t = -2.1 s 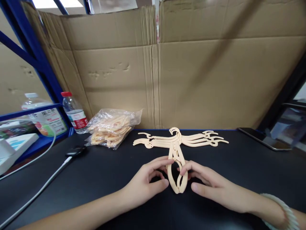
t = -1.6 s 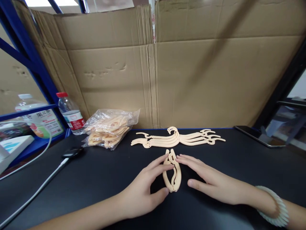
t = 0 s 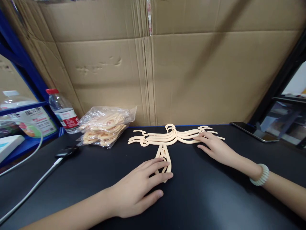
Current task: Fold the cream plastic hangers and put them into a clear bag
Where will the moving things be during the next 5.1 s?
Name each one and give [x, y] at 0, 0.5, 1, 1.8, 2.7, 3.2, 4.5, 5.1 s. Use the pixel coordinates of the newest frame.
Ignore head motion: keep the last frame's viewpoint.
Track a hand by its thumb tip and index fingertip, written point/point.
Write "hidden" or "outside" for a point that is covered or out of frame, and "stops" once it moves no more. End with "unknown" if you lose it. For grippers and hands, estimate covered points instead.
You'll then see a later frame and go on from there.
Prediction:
cream plastic folding hanger: [164, 162] [161, 161] [160, 160] [157, 159] stops
cream plastic folding hanger: [176, 140] [178, 139] [181, 130] [182, 124] [176, 130] [172, 134] [169, 133] [174, 151]
left hand: [159, 193]/[175, 178] [159, 189]/[173, 178] [157, 185]/[171, 175] [145, 153]/[143, 139] [148, 156]/[149, 139] [148, 152]/[151, 150] [149, 153]/[150, 160] [149, 153]/[151, 154]
right hand: [199, 144]/[193, 141] [198, 142]/[197, 144] [199, 138]/[200, 138] [202, 136]/[199, 133] [199, 142]/[196, 139] [199, 143]/[193, 140] [203, 141]/[197, 135] [200, 139]/[196, 134]

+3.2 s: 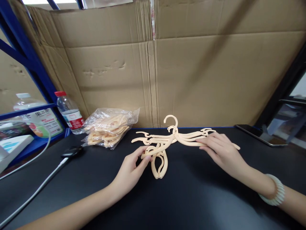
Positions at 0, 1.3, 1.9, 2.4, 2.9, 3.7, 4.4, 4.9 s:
cream plastic folding hanger: [175, 136] [172, 135] [177, 153] [177, 170] [174, 172] [177, 166] [176, 169] [176, 163]
left hand: [151, 154]/[154, 152] [151, 155]/[153, 162] [152, 155]/[154, 156] [154, 159]/[156, 157] [157, 161]/[151, 153] [162, 174]/[169, 165] [161, 179]/[172, 168] [163, 174]/[168, 166]
right hand: [202, 145]/[196, 143] [206, 143]/[200, 138] [203, 141]/[199, 137] [192, 156]/[194, 157] [192, 185]/[176, 170] [191, 186]/[176, 161] [192, 197]/[176, 165] [191, 186]/[177, 158]

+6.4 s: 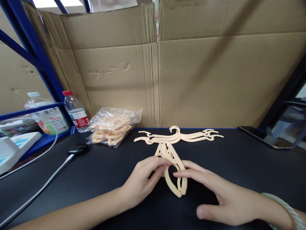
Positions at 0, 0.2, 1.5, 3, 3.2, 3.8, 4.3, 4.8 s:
cream plastic folding hanger: [175, 171] [175, 174] [180, 166] stops
cream plastic folding hanger: [179, 137] [179, 137] [179, 137] [183, 131] [188, 124] [186, 128] [178, 134] [178, 134]
left hand: [163, 167]/[172, 166] [163, 167]/[169, 162] [161, 179]/[169, 176] [155, 166]/[160, 160] [152, 158]/[155, 152] [149, 153]/[142, 136] [153, 157]/[149, 136] [151, 154]/[153, 139]
right hand: [198, 218]/[176, 175] [198, 214]/[176, 178] [186, 186]/[180, 171] [205, 140]/[205, 141] [207, 138]/[207, 137] [206, 142]/[203, 139] [203, 147]/[200, 144] [202, 148]/[198, 144]

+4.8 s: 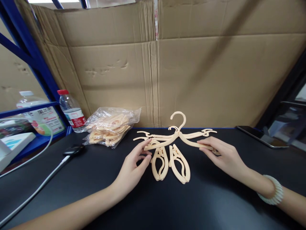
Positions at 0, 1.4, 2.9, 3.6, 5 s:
cream plastic folding hanger: [178, 134] [175, 136] [174, 171] [175, 170] [195, 164]
left hand: [151, 155]/[152, 140] [152, 151]/[154, 152] [163, 162]/[163, 153] [168, 167]/[165, 158] [171, 219]/[184, 181]
right hand: [202, 148]/[198, 144] [206, 142]/[204, 131] [193, 182]/[176, 166] [194, 196]/[180, 182] [198, 170]/[191, 161]

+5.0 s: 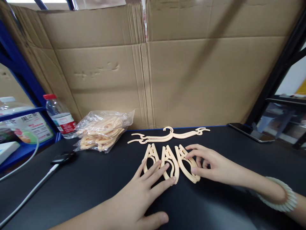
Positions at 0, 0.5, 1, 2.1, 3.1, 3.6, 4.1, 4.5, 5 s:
cream plastic folding hanger: [170, 164] [168, 163] [166, 161] [163, 162] stops
cream plastic folding hanger: [188, 164] [181, 156] [182, 159] stops
cream plastic folding hanger: [172, 136] [172, 136] [172, 136] [173, 137] [177, 130] [169, 135] [167, 138] [169, 143] [168, 142]
left hand: [165, 222]/[178, 181] [164, 216]/[176, 176] [163, 209]/[172, 170] [153, 170]/[160, 158] [140, 152]/[139, 140] [146, 158]/[145, 141] [144, 155]/[146, 146] stops
right hand: [191, 170]/[184, 161] [188, 171]/[183, 168] [189, 176]/[184, 170] [195, 140]/[194, 142] [202, 137]/[199, 136] [198, 144]/[193, 142] [199, 143]/[195, 141] [204, 138]/[198, 137] [202, 139]/[197, 137]

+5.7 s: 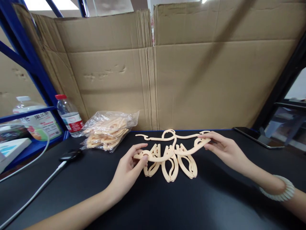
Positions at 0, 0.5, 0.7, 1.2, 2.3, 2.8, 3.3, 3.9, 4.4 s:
cream plastic folding hanger: [174, 153] [177, 178] [177, 179] [174, 170] [173, 175] [180, 174] [205, 158] [202, 159] [202, 159]
left hand: [149, 154]/[148, 145] [160, 163]/[157, 158] [165, 166]/[159, 169] [164, 172]/[160, 163] [166, 172]/[165, 164] [165, 177]/[168, 164] [156, 167]/[162, 162] [155, 176]/[161, 158] [154, 168]/[158, 154]
right hand: [204, 144]/[199, 138] [196, 155]/[197, 143] [191, 166]/[195, 167] [190, 189]/[173, 168] [193, 210]/[179, 190] [193, 187]/[181, 180] [200, 152]/[210, 160] [206, 142]/[204, 141] [202, 140]/[195, 134]

